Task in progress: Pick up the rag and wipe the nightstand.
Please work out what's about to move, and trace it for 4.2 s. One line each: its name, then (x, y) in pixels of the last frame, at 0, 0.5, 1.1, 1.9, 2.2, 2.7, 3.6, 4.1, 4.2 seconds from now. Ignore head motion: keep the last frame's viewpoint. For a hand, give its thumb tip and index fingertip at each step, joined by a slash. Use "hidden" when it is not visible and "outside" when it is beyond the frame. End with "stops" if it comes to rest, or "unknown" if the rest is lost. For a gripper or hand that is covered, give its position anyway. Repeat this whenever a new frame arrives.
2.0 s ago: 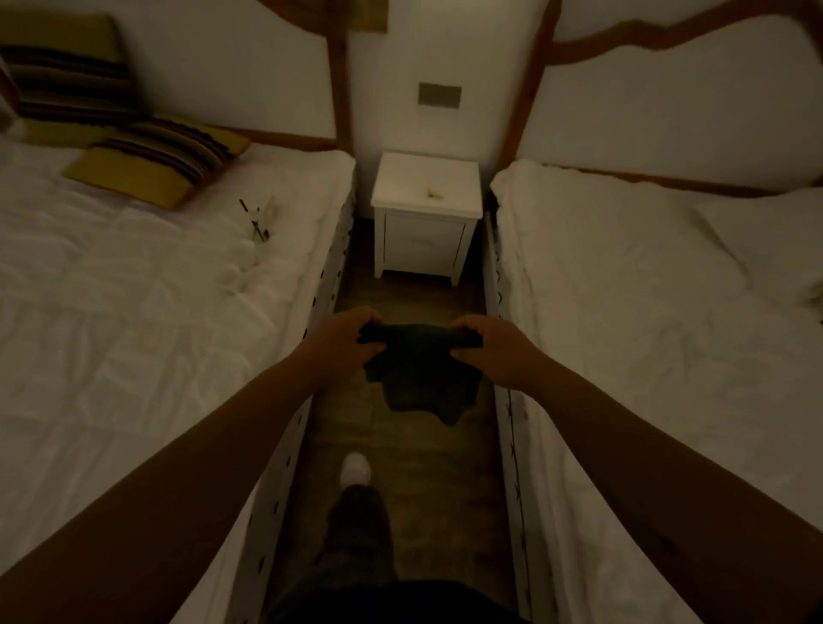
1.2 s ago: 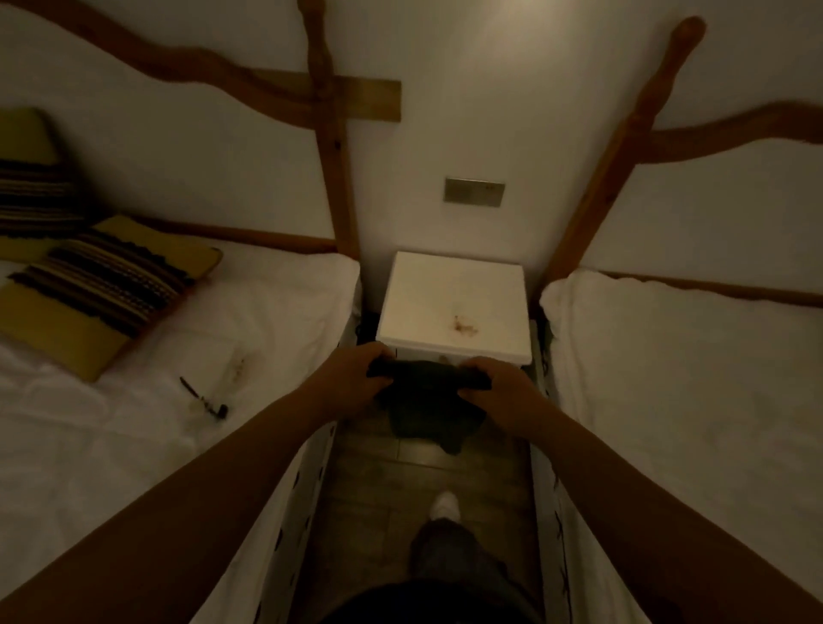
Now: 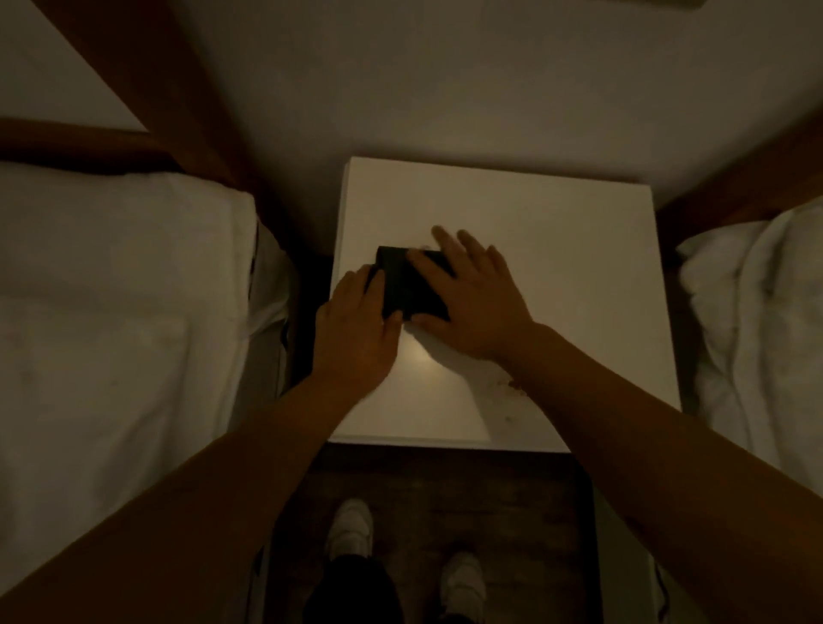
dark green rag: (414, 283) (474, 218) (390, 477) (422, 398) (590, 292) (496, 383) (512, 382) (624, 391) (599, 396)
left hand: (392, 312)/(375, 273) (397, 329)/(377, 285) (393, 320)/(377, 284) (388, 318)/(377, 289) (391, 320)/(376, 285) (394, 323)/(376, 287) (390, 364)/(385, 321) (391, 364)/(382, 324) (391, 365)/(381, 330)
right hand: (409, 316)/(415, 251) (443, 239)/(450, 201) (392, 500)/(367, 470) (425, 424)/(404, 392) (588, 292)/(588, 262) (506, 394)/(496, 357) (515, 404)/(504, 370) (620, 397)/(637, 370) (593, 400)/(613, 374)

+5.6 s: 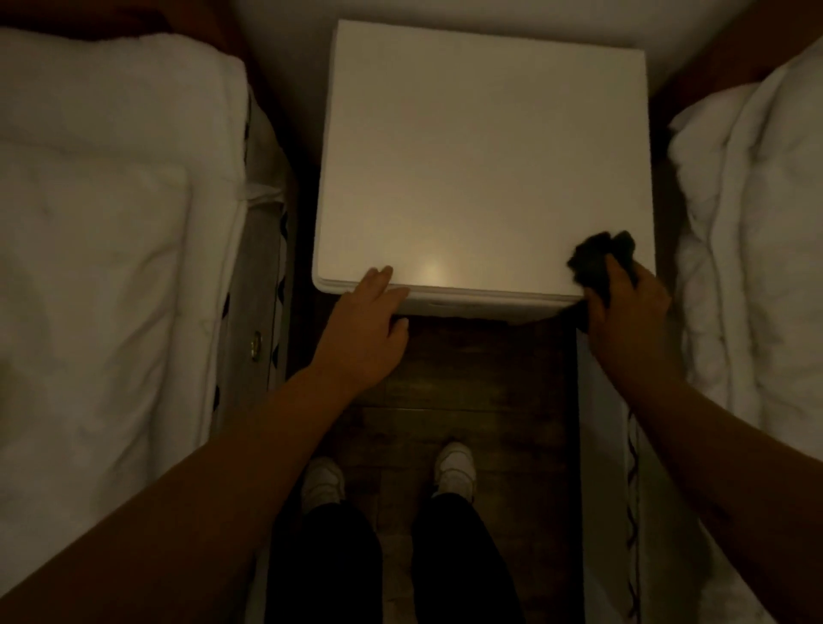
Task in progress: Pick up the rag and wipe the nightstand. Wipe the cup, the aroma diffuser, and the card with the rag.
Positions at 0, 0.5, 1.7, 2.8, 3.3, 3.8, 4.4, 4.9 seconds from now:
dark green rag: (601, 268) (344, 318) outside outside outside outside outside outside
left hand: (402, 318)/(403, 281) (320, 323)/(315, 314) outside outside unknown
right hand: (590, 290)/(609, 257) (372, 354)/(339, 305) outside outside unknown

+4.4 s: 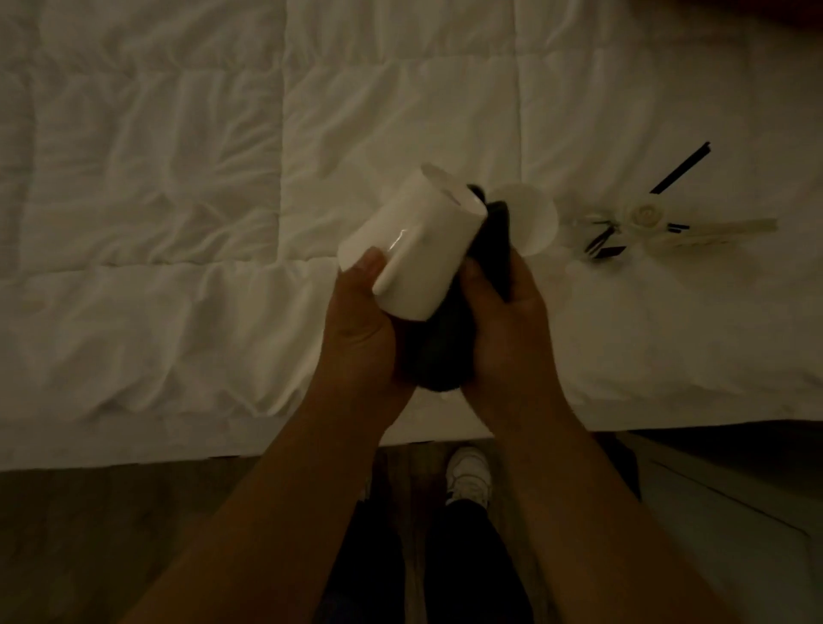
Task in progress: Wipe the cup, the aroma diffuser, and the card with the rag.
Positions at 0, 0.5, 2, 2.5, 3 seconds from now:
dark green rag: (453, 309) (522, 269) (571, 367) (629, 325) (567, 351)
white mug: (414, 242) (463, 258) (387, 217) stops
white mug: (527, 220) (527, 220) (527, 220) (519, 286) (518, 334)
left hand: (381, 244)/(407, 238) (462, 273)/(425, 206) (523, 226)/(492, 138) (545, 337)/(545, 232) (523, 387)/(547, 234)
right hand: (456, 260)/(464, 221) (524, 235)/(534, 200) (599, 352)/(574, 324) (632, 309)/(652, 269) (553, 257)/(516, 264)

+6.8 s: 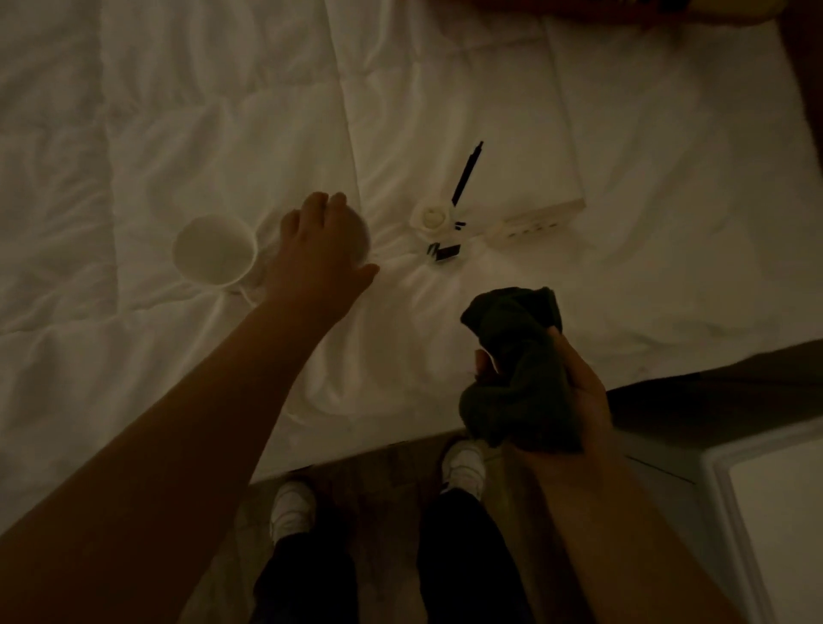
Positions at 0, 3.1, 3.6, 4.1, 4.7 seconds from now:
dark green rag: (521, 371) hidden hidden hidden (699, 246)
glass reed diffuser with black sticks: (442, 235) hidden (463, 223) (454, 228) (454, 228)
small white printed card: (538, 221) (538, 221) (538, 221) (538, 221) (589, 236)

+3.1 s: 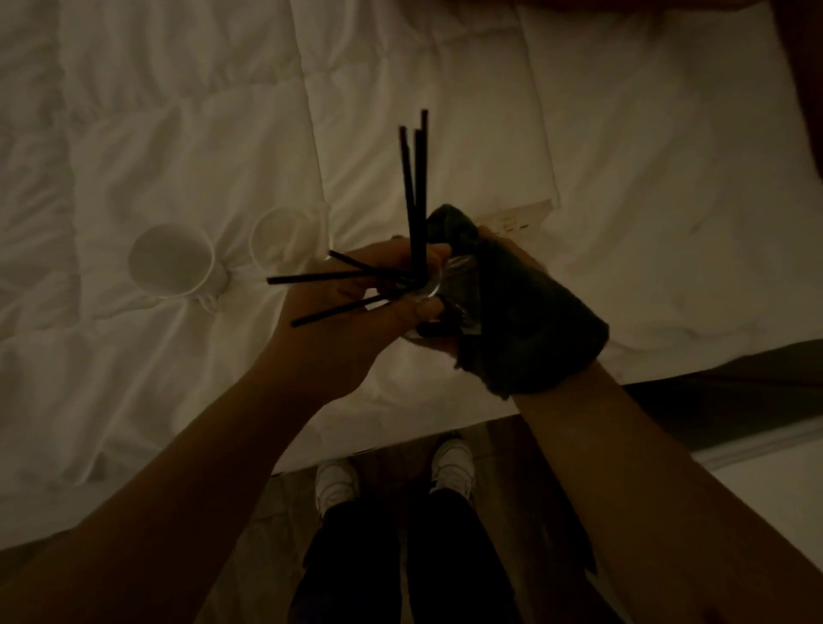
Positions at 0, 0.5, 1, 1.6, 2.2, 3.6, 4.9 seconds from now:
dark green rag: hidden hidden hidden (660, 252) (529, 276) (572, 305) (554, 366)
small white printed card: (517, 223) (517, 223) (517, 223) (553, 240) (584, 243) (536, 279) (554, 211)

